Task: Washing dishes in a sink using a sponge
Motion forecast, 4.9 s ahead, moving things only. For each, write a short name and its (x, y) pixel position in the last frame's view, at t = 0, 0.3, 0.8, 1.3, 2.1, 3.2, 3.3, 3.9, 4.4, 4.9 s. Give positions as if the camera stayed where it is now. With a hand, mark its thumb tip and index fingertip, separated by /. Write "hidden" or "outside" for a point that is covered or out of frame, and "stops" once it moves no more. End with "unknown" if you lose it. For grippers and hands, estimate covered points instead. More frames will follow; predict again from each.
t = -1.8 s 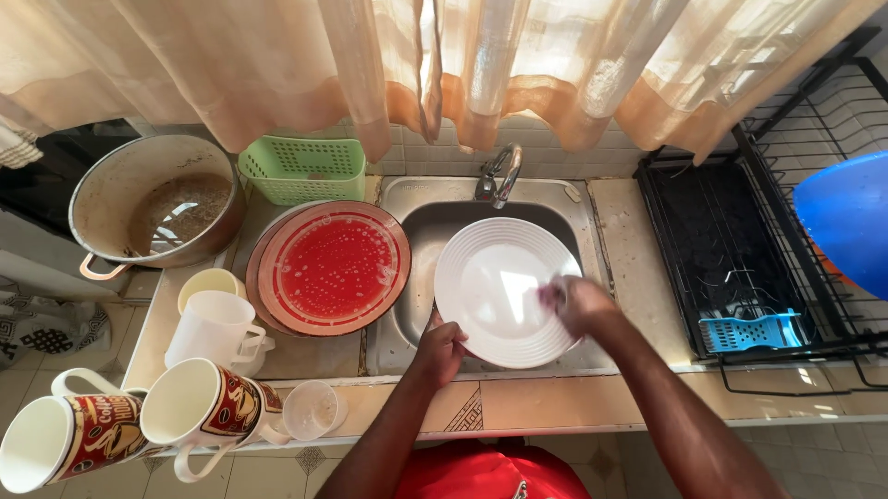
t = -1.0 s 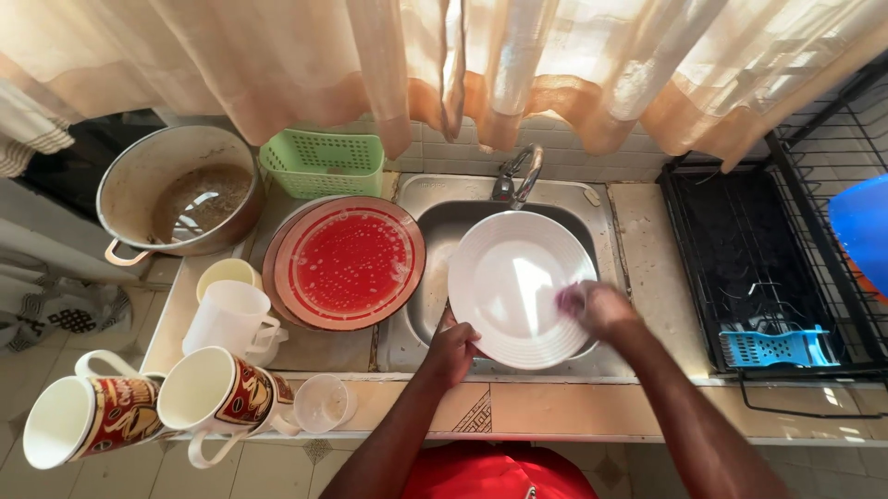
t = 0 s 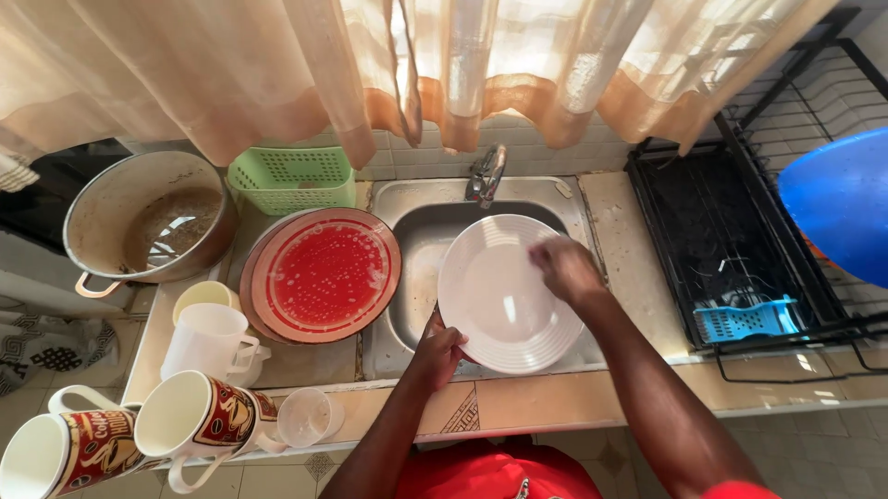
white ribbed plate: (512, 294) (515, 293) (505, 289) (517, 292) (514, 314) (520, 327) (521, 321) (509, 298) (506, 304) (497, 286)
pink sponge: (538, 254) (461, 284) (562, 287) (594, 278) (607, 309) (568, 309) (565, 291) (518, 251) (491, 228) (514, 257)
left hand: (465, 340)/(464, 309) (465, 342)/(463, 309) (461, 338)/(456, 301) (467, 326)/(464, 305) (457, 311)/(495, 313) (449, 308)/(467, 303) (452, 309)/(468, 303) (459, 310)/(464, 305) (457, 312)/(468, 301) (439, 306)/(445, 295)
right hand: (538, 264)/(538, 268) (471, 292)/(460, 294) (564, 306)/(562, 304) (579, 276)/(586, 272) (587, 305)/(596, 303) (577, 312)/(558, 306) (564, 289)/(558, 283) (430, 286)/(427, 258) (485, 249)/(486, 245) (446, 327)/(432, 296)

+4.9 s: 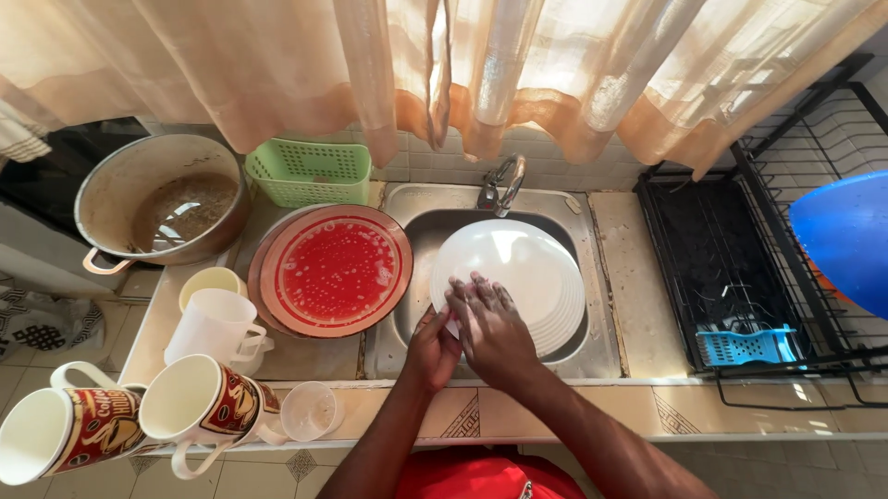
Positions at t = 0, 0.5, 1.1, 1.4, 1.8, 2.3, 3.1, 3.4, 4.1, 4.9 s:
white ribbed plate: (508, 291) (509, 290) (510, 294) (515, 300) (527, 313) (524, 309) (524, 311) (522, 311) (521, 322) (511, 300)
pink sponge: (525, 264) (555, 304) (507, 349) (581, 312) (537, 253) (515, 250) (477, 245) (560, 254) (566, 277) (493, 245)
left hand: (448, 307)/(455, 296) (448, 305)/(457, 295) (443, 307)/(452, 294) (451, 308)/(462, 295) (466, 312)/(478, 300) (466, 313)/(475, 301) (464, 315)/(473, 303) (461, 309)/(471, 294) (479, 324)/(485, 306) (485, 331)/(480, 304)
right hand: (458, 327)/(446, 296) (549, 320)/(549, 293) (497, 351)/(514, 311) (572, 314)/(589, 286) (527, 257)/(539, 238) (475, 263)/(470, 247) (467, 283)/(456, 265) (553, 254)/(554, 245) (552, 273)/(554, 253) (486, 288)/(466, 258)

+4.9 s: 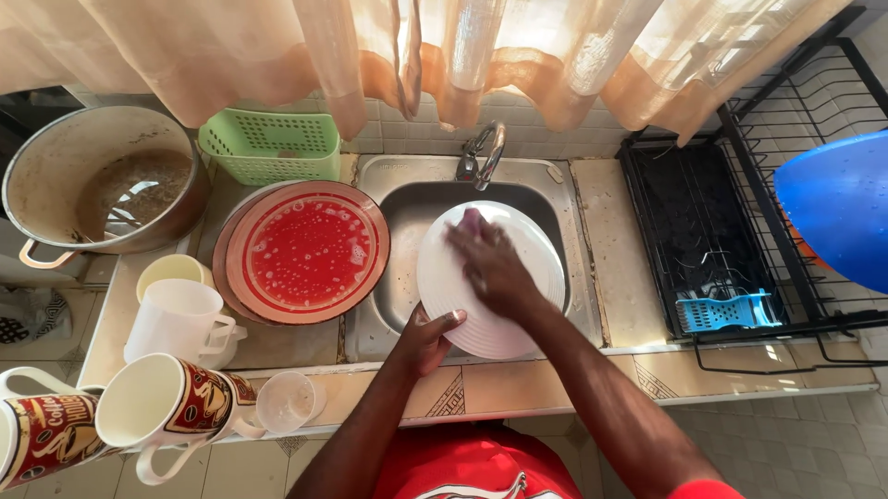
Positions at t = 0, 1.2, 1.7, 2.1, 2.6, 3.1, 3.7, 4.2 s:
white ribbed plate: (491, 280) (476, 268) (502, 290) (496, 274) (493, 284) (496, 283) (510, 302) (494, 284)
pink sponge: (472, 223) (508, 263) (475, 265) (444, 266) (475, 306) (496, 327) hidden hidden
left hand: (465, 314)/(460, 285) (451, 304)/(442, 278) (474, 333)/(473, 299) (456, 322)/(456, 283) (440, 291)/(463, 274) (444, 301)/(454, 284) (462, 311)/(471, 300) (452, 302)/(458, 287)
right hand: (465, 268)/(444, 238) (503, 271)/(504, 237) (471, 240)/(465, 213) (441, 312)/(416, 293) (477, 344)/(456, 337) (506, 352)/(485, 317) (478, 241)/(475, 226) (507, 256)/(513, 226)

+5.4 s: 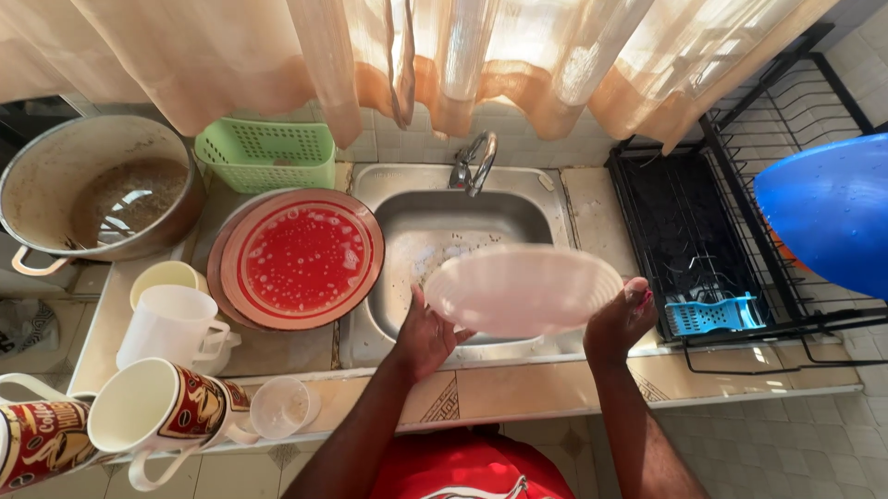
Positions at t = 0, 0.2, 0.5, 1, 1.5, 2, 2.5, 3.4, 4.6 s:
white ribbed plate: (523, 290) (518, 310) (508, 309) (493, 284) (492, 284) (476, 273) (493, 290) (493, 289) (472, 287)
pink sponge: (645, 294) (617, 295) (589, 296) (565, 264) (430, 292) (439, 329) (532, 289) (539, 295) (475, 305)
left hand: (414, 283)/(458, 274) (433, 297)/(451, 277) (440, 312)/(458, 287) (449, 319)/(451, 301) (447, 324)/(455, 310) (420, 283)/(452, 282) (451, 320)/(451, 299) (440, 332)/(441, 304) (437, 340)/(423, 298)
right hand: (636, 282)/(614, 305) (637, 279)/(608, 302) (605, 279)/(583, 304) (562, 277)/(558, 261) (441, 309)/(432, 292) (458, 349)/(439, 336) (539, 293)/(546, 304) (543, 303)/(536, 307) (486, 318)/(477, 302)

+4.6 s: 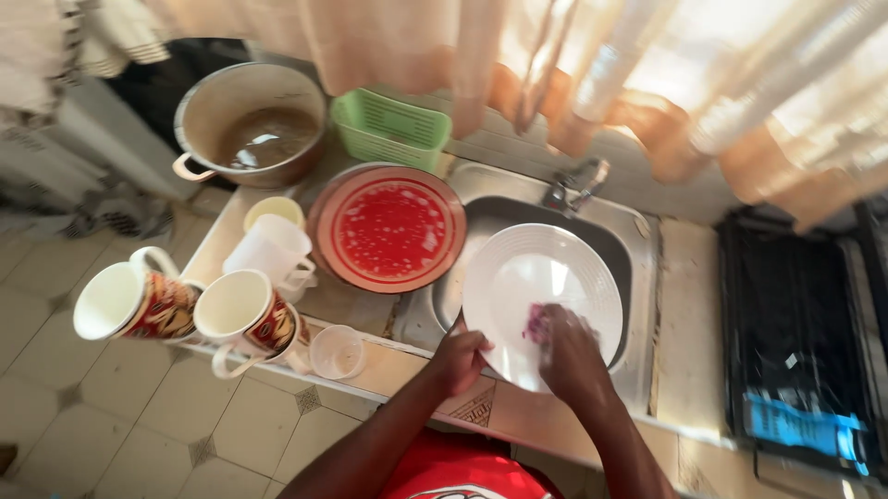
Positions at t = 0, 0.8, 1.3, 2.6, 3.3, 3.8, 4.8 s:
white ribbed plate: (541, 305) (434, 259) (411, 246) (400, 233) stops
pink sponge: (537, 324) (510, 249) (483, 237) (558, 314) (572, 347) (569, 344) (557, 345)
left hand: (490, 344)/(487, 301) (409, 297)/(405, 285) (411, 324)/(402, 294) (478, 370)/(485, 348) (510, 373)/(517, 356) (511, 369)/(511, 356) (508, 410)/(519, 389)
right hand: (545, 340)/(540, 321) (506, 265)/(521, 252) (472, 254)/(487, 242) (566, 324)/(555, 313) (579, 341)/(568, 340) (574, 340)/(564, 339) (557, 347)/(551, 342)

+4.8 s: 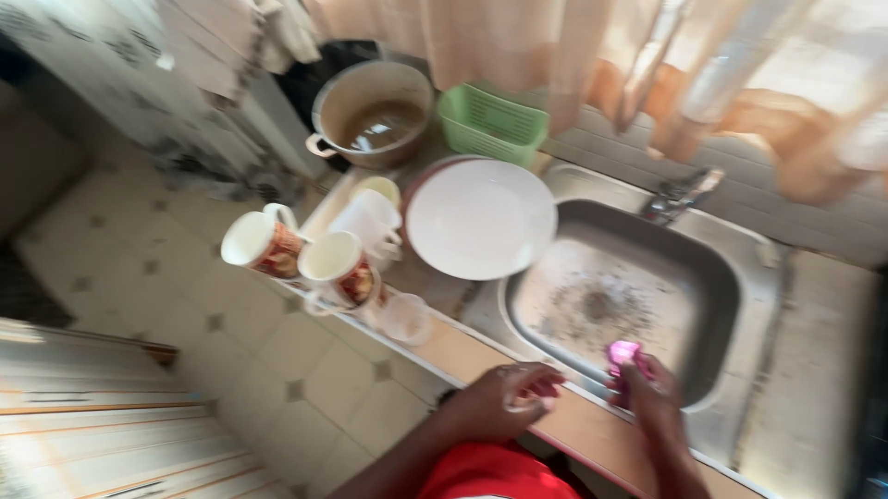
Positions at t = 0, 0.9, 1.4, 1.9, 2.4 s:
pink sponge: (626, 360) (579, 227) (555, 174) stops
left hand: (548, 402)/(564, 385) (524, 408)/(538, 390) (450, 377)/(468, 363) (297, 326)/(289, 320) (311, 292)/(326, 317)
right hand: (623, 361)/(618, 354) (581, 232)/(580, 221) (547, 316)/(545, 312) (524, 310)/(524, 301) (474, 304)/(478, 291)

